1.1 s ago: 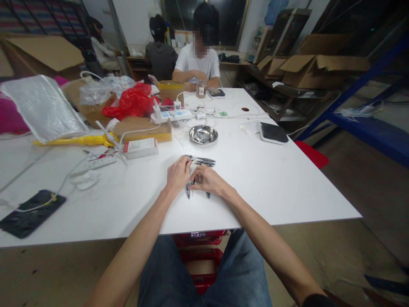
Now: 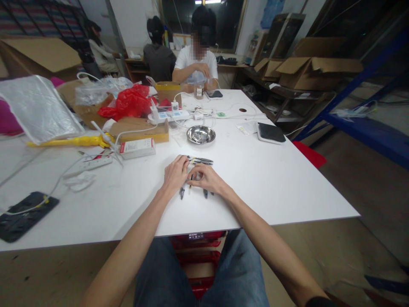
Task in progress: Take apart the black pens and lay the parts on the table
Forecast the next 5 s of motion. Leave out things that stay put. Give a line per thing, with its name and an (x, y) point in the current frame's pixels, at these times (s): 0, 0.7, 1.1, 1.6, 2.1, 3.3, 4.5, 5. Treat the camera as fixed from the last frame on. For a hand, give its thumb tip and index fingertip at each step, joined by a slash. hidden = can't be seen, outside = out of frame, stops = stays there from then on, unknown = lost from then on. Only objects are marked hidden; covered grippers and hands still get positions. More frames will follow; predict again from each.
black gel pen: hidden hidden hidden (192, 162) (192, 164) (182, 165) (194, 163) (196, 162)
black pen cap: (212, 193) (212, 193) (212, 193) (212, 193) (212, 193) (212, 193) (204, 156) (207, 158)
left hand: (188, 162)/(189, 166) (187, 163)/(190, 165) (189, 163)/(191, 166) (192, 163)/(195, 165) (194, 165)/(199, 166) (189, 160)/(191, 162) (196, 165)/(198, 168) (197, 165)/(199, 168)
right hand: (188, 183)/(190, 181) (189, 182)/(190, 181) (189, 182)/(190, 181) (201, 158)/(205, 156) (196, 162)/(200, 163) (195, 171)/(192, 173) (203, 159)/(201, 161) (203, 159)/(201, 160)

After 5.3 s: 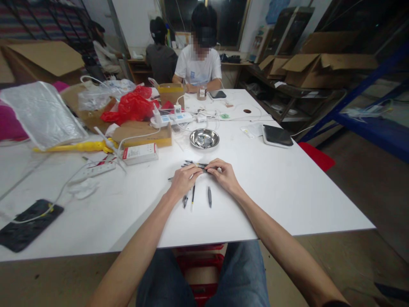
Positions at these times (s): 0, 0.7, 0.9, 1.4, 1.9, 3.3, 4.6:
left hand: (201, 172)/(203, 174) (202, 172)/(203, 172) (201, 173)/(204, 162) (208, 182)/(214, 160) (191, 165)/(191, 163) (196, 170)/(196, 169) (188, 165)/(185, 156)
right hand: (207, 169)/(205, 169) (206, 170)/(207, 167) (205, 170)/(199, 170) (203, 167)/(202, 175) (209, 162)/(208, 165) (206, 165)/(207, 177) (201, 175)/(203, 160)

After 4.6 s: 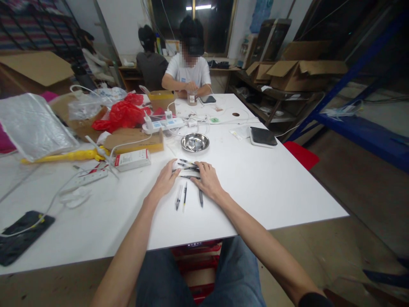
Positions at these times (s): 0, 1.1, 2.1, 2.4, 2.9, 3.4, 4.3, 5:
clear pen barrel: (179, 197) (179, 197) (179, 197) (179, 197) (179, 197) (179, 197) (173, 193) (173, 186)
left hand: (179, 169)/(177, 160) (185, 174)/(189, 168) (182, 167)/(184, 157) (175, 162)/(176, 152) (181, 176)/(181, 167) (171, 173)/(176, 167) (179, 185)/(175, 190) (179, 184)/(179, 185)
right hand: (192, 177)/(194, 163) (204, 176)/(194, 168) (198, 175)/(197, 162) (199, 178)/(197, 162) (197, 176)/(195, 167) (199, 173)/(197, 164) (187, 184)/(184, 184) (194, 185)/(190, 187)

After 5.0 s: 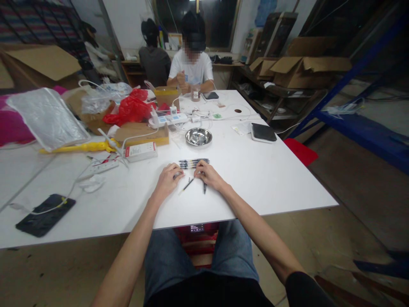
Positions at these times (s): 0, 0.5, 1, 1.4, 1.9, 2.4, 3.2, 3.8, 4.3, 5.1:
clear pen barrel: (178, 176) (178, 173) (180, 173) (183, 173) (176, 169) (178, 171) (183, 177) (182, 179) (180, 171) (187, 172)
pen ink refill: (189, 183) (197, 170) (194, 170) (192, 170) hidden hidden hidden hidden hidden hidden
black pen cap: (204, 188) (204, 188) (204, 188) (204, 188) (204, 188) (204, 188) (204, 188) (203, 185) (204, 164) (200, 168)
small metal pen tip: hidden (189, 180) (189, 180) (189, 180) (189, 180) (193, 170) (194, 174) hidden hidden hidden
left hand: (184, 174)/(184, 175) (182, 173)/(182, 174) (183, 173)/(183, 173) (186, 173)/(189, 171) (177, 169)/(178, 172) (181, 172)/(182, 175) (194, 176)/(195, 175) (192, 177)/(193, 178) (190, 169)/(191, 170) (193, 171)/(194, 171)
right hand: (197, 175)/(194, 177) (210, 165)/(206, 166) (206, 166)/(203, 167) (196, 167)/(198, 171) (190, 177)/(188, 176) (195, 169)/(194, 171) (193, 172)/(197, 176) (200, 186)/(203, 184) (201, 164)/(197, 163) (199, 170)/(192, 167)

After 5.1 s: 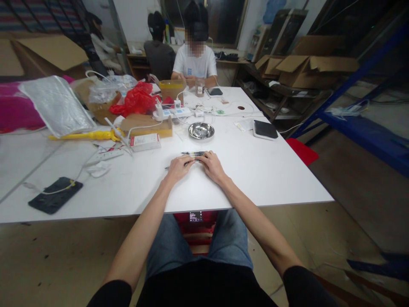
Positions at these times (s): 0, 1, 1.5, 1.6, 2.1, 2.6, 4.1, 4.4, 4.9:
left hand: (194, 162)/(195, 163) (196, 172)/(204, 150) (187, 163)/(189, 150) (189, 162)/(189, 161) (191, 163)/(191, 163) (193, 165)/(192, 165) (190, 164)/(192, 160) (195, 166)/(193, 148) (181, 139)/(186, 135)
right hand: (200, 161)/(194, 159) (200, 161)/(194, 158) (199, 161)/(198, 161) (201, 159)/(200, 158) (201, 156)/(201, 166) (198, 160)/(201, 168) (202, 162)/(203, 161) (196, 163)/(198, 149) (209, 145)/(210, 138)

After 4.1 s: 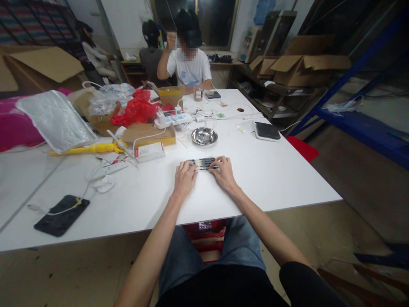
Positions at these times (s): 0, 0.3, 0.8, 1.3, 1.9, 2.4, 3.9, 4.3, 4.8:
left hand: (197, 172)/(199, 167) (203, 173)/(199, 155) (187, 147)/(191, 142) (181, 146)/(188, 140) (187, 148)/(192, 142) (184, 150)/(190, 147) (206, 170)/(209, 162) (203, 167)/(205, 164) (205, 167)/(205, 164)
right hand: (210, 169)/(209, 167) (204, 170)/(204, 155) (216, 152)/(215, 144) (216, 154)/(220, 142) (212, 163)/(215, 147) (215, 162)/(221, 147) (205, 170)/(201, 162) (207, 169)/(201, 164) (209, 162)/(206, 163)

